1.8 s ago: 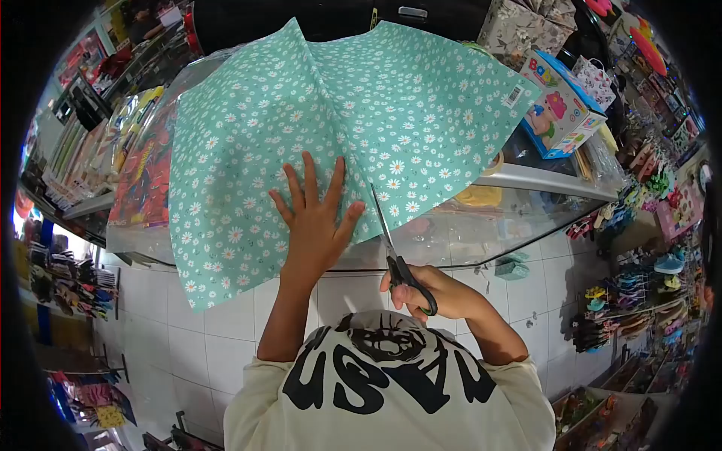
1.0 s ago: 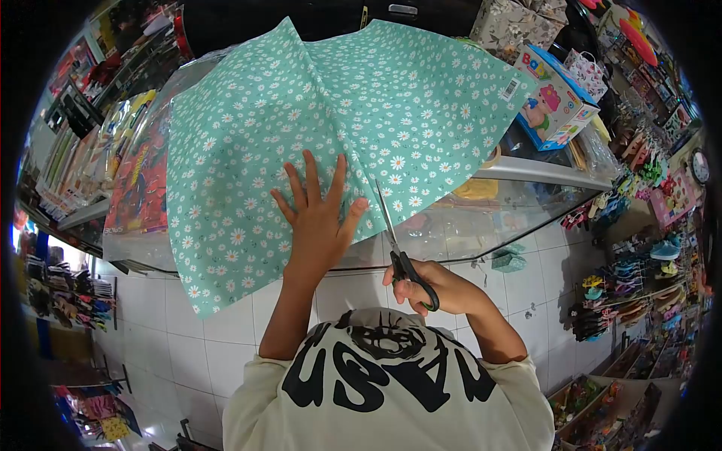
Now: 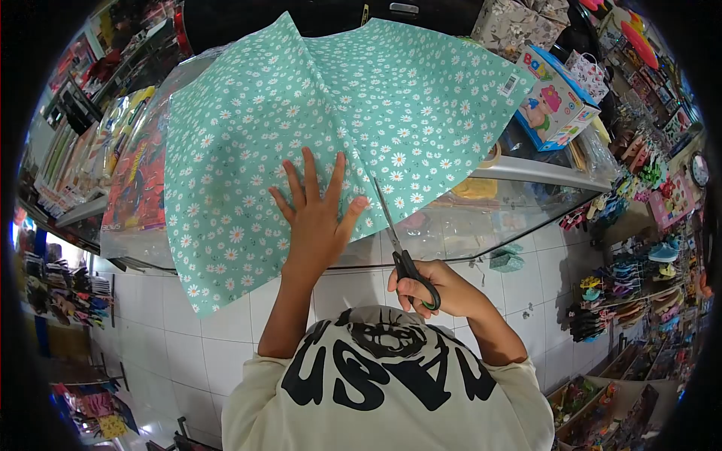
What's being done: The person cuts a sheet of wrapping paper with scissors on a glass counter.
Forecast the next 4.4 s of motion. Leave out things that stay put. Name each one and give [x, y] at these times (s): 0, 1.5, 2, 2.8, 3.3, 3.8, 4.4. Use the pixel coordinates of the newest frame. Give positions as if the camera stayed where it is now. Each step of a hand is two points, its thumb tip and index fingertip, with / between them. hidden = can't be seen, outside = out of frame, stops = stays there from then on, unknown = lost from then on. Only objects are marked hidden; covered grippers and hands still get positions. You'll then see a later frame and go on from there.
black-handled scissors: [400, 251] [401, 248] [402, 247] [401, 247] [399, 236] [399, 235] [396, 229]
right hand: [394, 281]/[395, 294] [394, 285]/[398, 293] [393, 286]/[400, 293] [394, 285]/[400, 293] [392, 273]/[397, 282] [392, 273]/[399, 280] [389, 265]/[396, 273]

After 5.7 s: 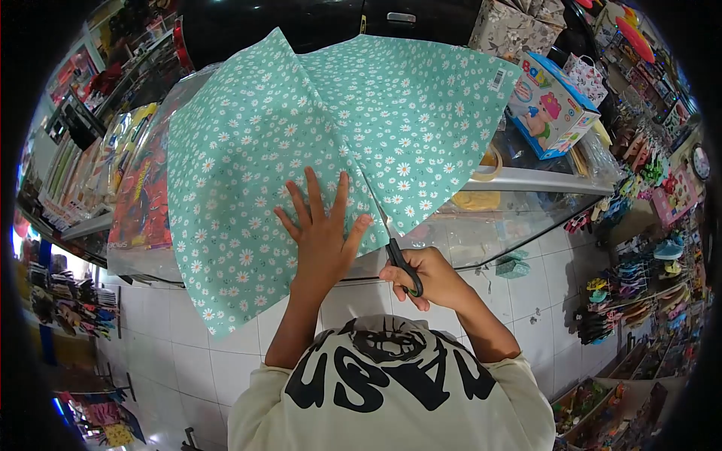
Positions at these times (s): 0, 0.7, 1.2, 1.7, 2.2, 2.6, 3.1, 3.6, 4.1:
black-handled scissors: [391, 239] [393, 230] [392, 226] [390, 218] [393, 211] [387, 207] [386, 200] stops
right hand: [378, 274]/[397, 288] [380, 266]/[403, 281] [380, 261]/[396, 277] [388, 241]/[379, 260] [392, 232]/[381, 237] [384, 230]/[382, 233] [386, 222]/[375, 210] [382, 222]/[375, 204] [383, 223]/[377, 197]

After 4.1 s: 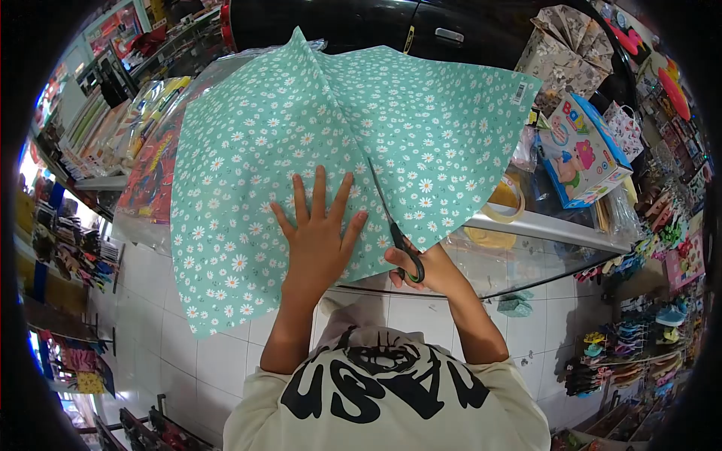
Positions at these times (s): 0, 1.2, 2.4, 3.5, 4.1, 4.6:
black-handled scissors: [393, 224] [392, 224] [385, 216] [378, 204] stops
right hand: [381, 250]/[384, 220] [380, 263]/[385, 223] [371, 245]/[392, 245] [369, 231]/[383, 225] [363, 230]/[381, 230] [363, 232]/[382, 237]

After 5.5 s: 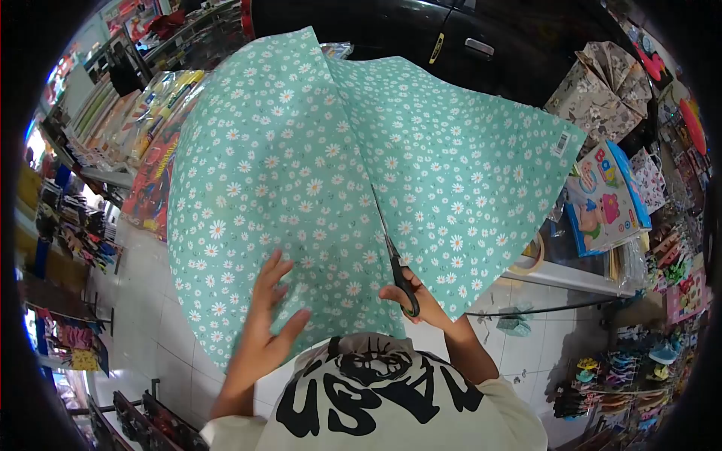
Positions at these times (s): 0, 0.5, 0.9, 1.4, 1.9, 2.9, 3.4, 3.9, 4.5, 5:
mint green daisy wrapping paper: [367, 186] [366, 191] [356, 180] [347, 173] [344, 179] [352, 177] [352, 171] [347, 167] [342, 175] [347, 174]
black-handled scissors: [394, 258] [395, 263] [384, 262] [380, 252] [384, 252] [383, 255] [372, 243] [357, 240] [360, 245] [365, 243]
left hand: [312, 318]/[289, 264] [345, 223]/[344, 163] [337, 232]/[331, 171] [338, 236]/[326, 177] [340, 240]/[323, 180] [341, 166]/[333, 139] [348, 154]/[341, 126] [346, 155]/[345, 126] [332, 156]/[336, 122] [339, 161]/[346, 135]
right hand: [374, 293]/[403, 296] [376, 300]/[405, 303] [364, 297]/[382, 297] [365, 285]/[376, 265] [372, 284]/[381, 269] [362, 286]/[381, 271] [356, 280]/[382, 282] [335, 269]/[361, 288] [341, 272]/[359, 279] [347, 273]/[365, 280]

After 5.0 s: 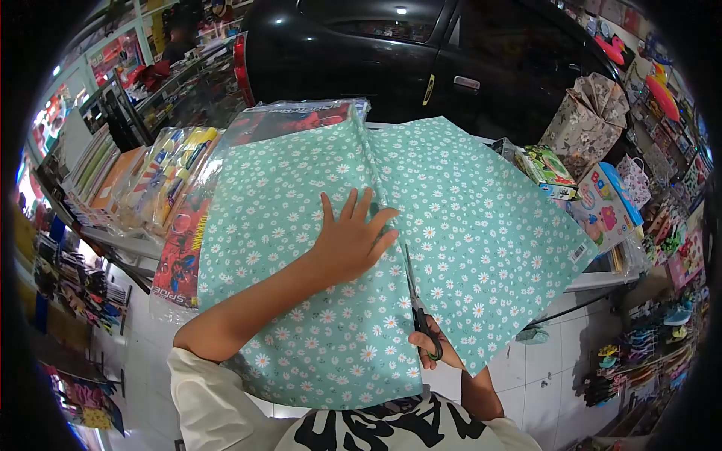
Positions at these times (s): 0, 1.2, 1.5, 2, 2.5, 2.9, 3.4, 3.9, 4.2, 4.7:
mint green daisy wrapping paper: [397, 248] [406, 255] [406, 254] [406, 251] [406, 248] [403, 247] [401, 241] [399, 232] stops
black-handled scissors: [416, 307] [426, 328] [426, 325] [430, 329] [426, 323] [433, 325] [435, 329] [427, 326] [440, 345] [423, 316]
right hand: [407, 336]/[419, 338] [416, 359]/[418, 362] [417, 351]/[417, 356] [426, 358]/[421, 355] [412, 359]/[420, 353] [416, 368]/[423, 350] [422, 373]/[435, 353] [444, 370]/[442, 345] [460, 377]/[445, 356] [435, 354]/[416, 337]

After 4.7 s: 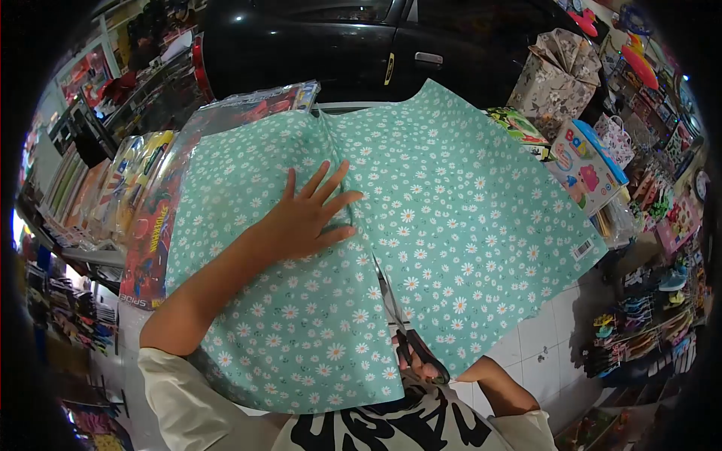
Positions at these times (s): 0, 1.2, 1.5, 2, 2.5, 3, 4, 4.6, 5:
black-handled scissors: [400, 327] [388, 279] stops
left hand: [350, 232]/[355, 196] [345, 215]/[349, 190] [343, 213]/[349, 189] [339, 211]/[352, 188] [342, 211]/[353, 187] [341, 213]/[353, 186] stops
right hand: [416, 371]/[395, 348] [395, 313]/[395, 301] [386, 313]/[397, 295] [383, 307]/[391, 291] [391, 313]/[397, 293] [390, 314]/[396, 295] [387, 319]/[394, 303] stops

